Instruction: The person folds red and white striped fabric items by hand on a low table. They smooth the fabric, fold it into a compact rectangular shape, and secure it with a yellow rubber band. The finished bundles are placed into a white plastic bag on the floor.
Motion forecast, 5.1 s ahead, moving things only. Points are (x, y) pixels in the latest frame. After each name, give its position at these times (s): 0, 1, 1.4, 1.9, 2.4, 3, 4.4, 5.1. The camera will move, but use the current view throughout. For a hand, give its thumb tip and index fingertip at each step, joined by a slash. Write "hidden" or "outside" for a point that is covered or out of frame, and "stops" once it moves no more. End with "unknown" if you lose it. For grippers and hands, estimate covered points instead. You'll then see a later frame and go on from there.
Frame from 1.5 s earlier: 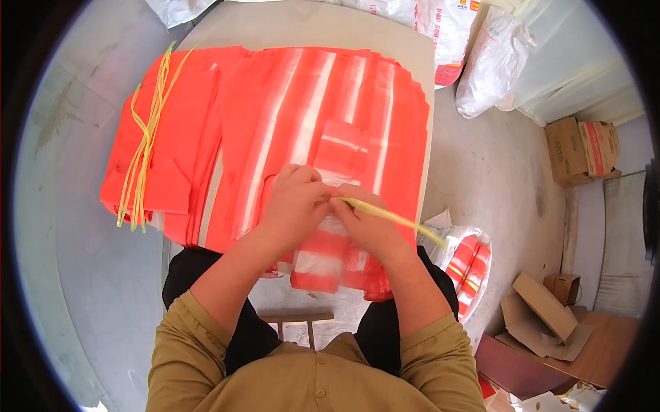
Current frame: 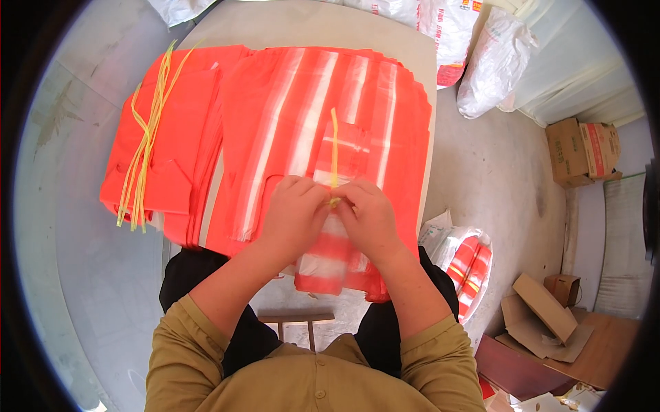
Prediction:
folded red and white striped bundle: (332, 211) (334, 210) (333, 209) (333, 209) (338, 202) (332, 209) (528, 245) (449, 272)
yellow tie band: (334, 196) (335, 202) (334, 207) (334, 206) (331, 191) (332, 197) (539, 232) (450, 272)
left hand: (324, 206)/(324, 200) (318, 195)/(318, 195) (313, 190)/(312, 176) (314, 208)/(308, 185) (318, 199)/(321, 189) (320, 197)/(327, 194) (302, 211)/(309, 173) (293, 201)/(301, 168)
right hand: (339, 203)/(337, 192) (343, 220)/(339, 215) (352, 221)/(348, 207) (359, 203)/(370, 171) (358, 195)/(370, 162) (348, 199)/(367, 166) (538, 251)/(554, 224) (441, 291)/(459, 282)

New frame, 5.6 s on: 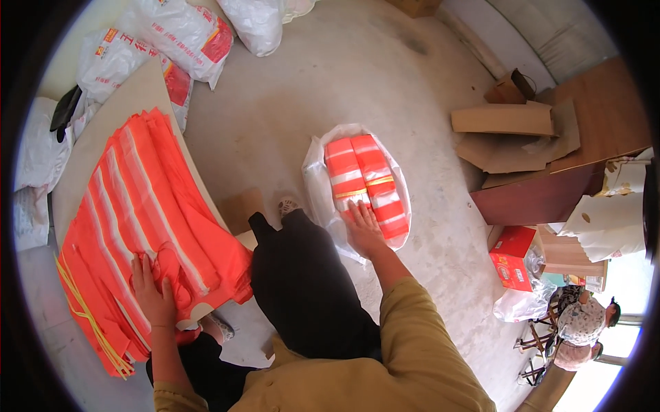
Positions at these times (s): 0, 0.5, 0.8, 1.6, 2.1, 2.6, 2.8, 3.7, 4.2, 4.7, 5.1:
folded red and white striped bundle: (350, 190) (348, 190) (348, 188) (351, 190) (351, 191) (350, 189) (348, 188) (334, 191) (335, 192) (334, 192) (337, 188)
yellow tie band: (351, 193) (349, 194) (350, 194) (351, 191) (351, 191) (351, 191) (350, 190) hidden hidden hidden (330, 187)
right hand: (350, 229)/(344, 213) (348, 228)/(344, 215) (344, 228)/(342, 215) (357, 248)/(352, 240) (358, 246)/(355, 243) (334, 232)/(343, 225) (330, 230)/(337, 223) (330, 167)/(328, 150) (326, 164)/(327, 155) (329, 168)/(327, 157) (337, 184)/(335, 169)

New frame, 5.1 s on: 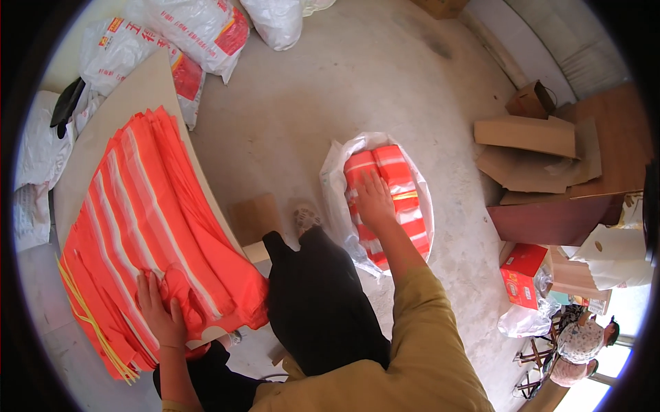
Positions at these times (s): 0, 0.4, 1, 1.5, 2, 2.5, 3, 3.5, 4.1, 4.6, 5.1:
yellow tie band: (353, 201) (368, 206) stops
red and white striped sheets with handles: (142, 221) (142, 221) (142, 221) (142, 221) (142, 221) (142, 221) (142, 221) (137, 221) (135, 249) (116, 257) (138, 267)
left hand: (170, 295)/(150, 274) (169, 293)/(150, 272) (176, 291)/(154, 268) (139, 290)/(124, 271) (162, 299)/(150, 279) (154, 278)/(149, 270) (105, 295)/(109, 279) (123, 292)/(114, 281) (142, 335)/(130, 310) (121, 346)/(113, 327) (147, 365)/(139, 352)
right hand: (359, 196)/(357, 180) (384, 196)/(389, 178) (369, 238)/(378, 212) (264, 227)/(249, 197) (174, 262)/(164, 254) (163, 268)/(158, 259) (156, 256)/(155, 256) (153, 252)/(151, 250) (172, 292)/(159, 292) (152, 279)/(129, 276) (187, 325)/(170, 327)

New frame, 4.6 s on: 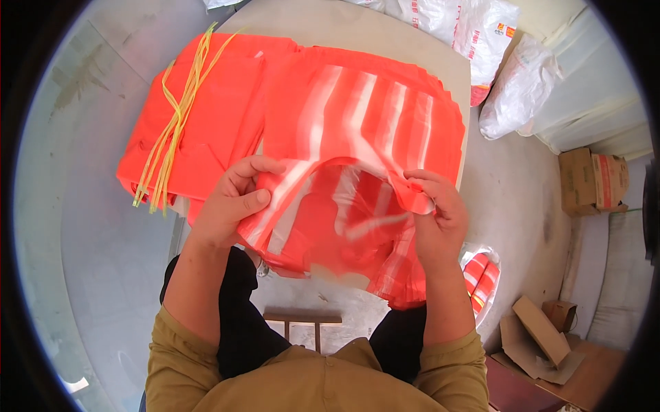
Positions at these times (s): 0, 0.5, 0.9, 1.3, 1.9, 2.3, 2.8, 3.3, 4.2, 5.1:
red and white striped sheets with handles: (351, 134) (347, 163) (348, 164) (352, 163) (353, 154) (358, 153) (362, 156) (355, 158) stops
left hand: (268, 198)/(277, 170) (250, 240)/(261, 221) (309, 228)/(323, 207) (323, 214)/(337, 199) (325, 236)/(350, 221) (333, 206)/(344, 203) (328, 201)/(338, 202) (318, 239)/(342, 227) (318, 243)/(343, 234) (324, 243)/(346, 235)
right hand: (410, 210)/(404, 186) (356, 257)/(346, 244) (344, 263)/(342, 261) (345, 265)/(345, 259) (356, 241)/(353, 229) (440, 212)/(445, 194) (418, 254)/(413, 218) (393, 290)/(377, 280) (382, 258)/(367, 229) (374, 227)/(371, 215)

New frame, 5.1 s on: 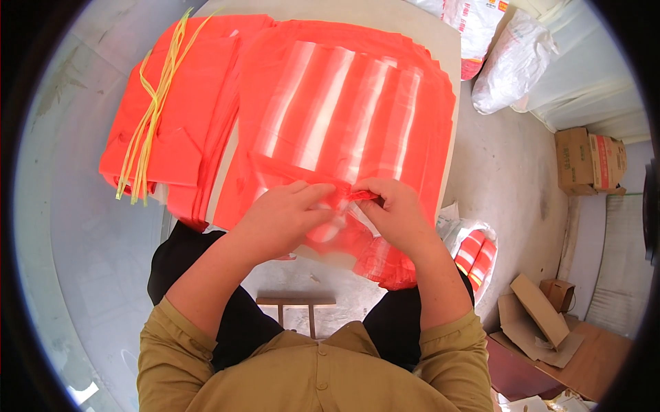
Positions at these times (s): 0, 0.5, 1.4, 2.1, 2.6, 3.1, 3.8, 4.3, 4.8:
red and white striped sheets with handles: (338, 126) (336, 123) (336, 122) (337, 122) (338, 124) (338, 122) (335, 142) (334, 152) (338, 150)
left hand: (306, 221)/(329, 212) (311, 228)/(325, 219) (317, 214)/(326, 208) (323, 193)/(319, 182) (305, 207)/(321, 184) (291, 187)/(308, 169) (260, 205)/(276, 194) (276, 202)/(261, 199) (279, 184)/(266, 185)
right hand: (360, 202)/(355, 189) (337, 195)/(334, 177) (335, 187)/(329, 164) (334, 225)/(337, 215) (340, 223)/(338, 195) (349, 205)/(341, 183) (377, 228)/(360, 211) (361, 192)/(375, 197) (402, 209)/(404, 190)

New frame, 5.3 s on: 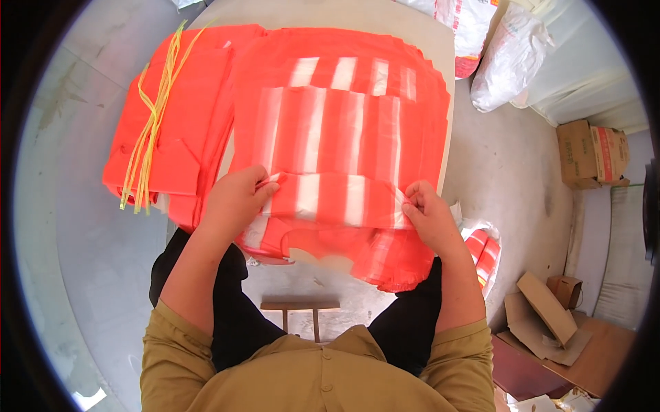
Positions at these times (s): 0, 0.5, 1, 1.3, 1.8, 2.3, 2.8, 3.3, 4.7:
left hand: (272, 187)/(261, 188) (256, 203)/(256, 192) (251, 217)/(260, 187) (245, 208)/(255, 190) (249, 171)/(250, 174) (250, 163)/(247, 162) (275, 183)/(270, 159) (315, 200)/(322, 166) (287, 208)/(306, 168)
right hand: (406, 205)/(407, 198) (403, 216)/(401, 204) (409, 221)/(399, 202) (417, 210)/(408, 196) (416, 180)/(416, 179) (411, 163)/(415, 157) (400, 171)/(406, 156) (326, 205)/(336, 157) (373, 206)/(360, 168)

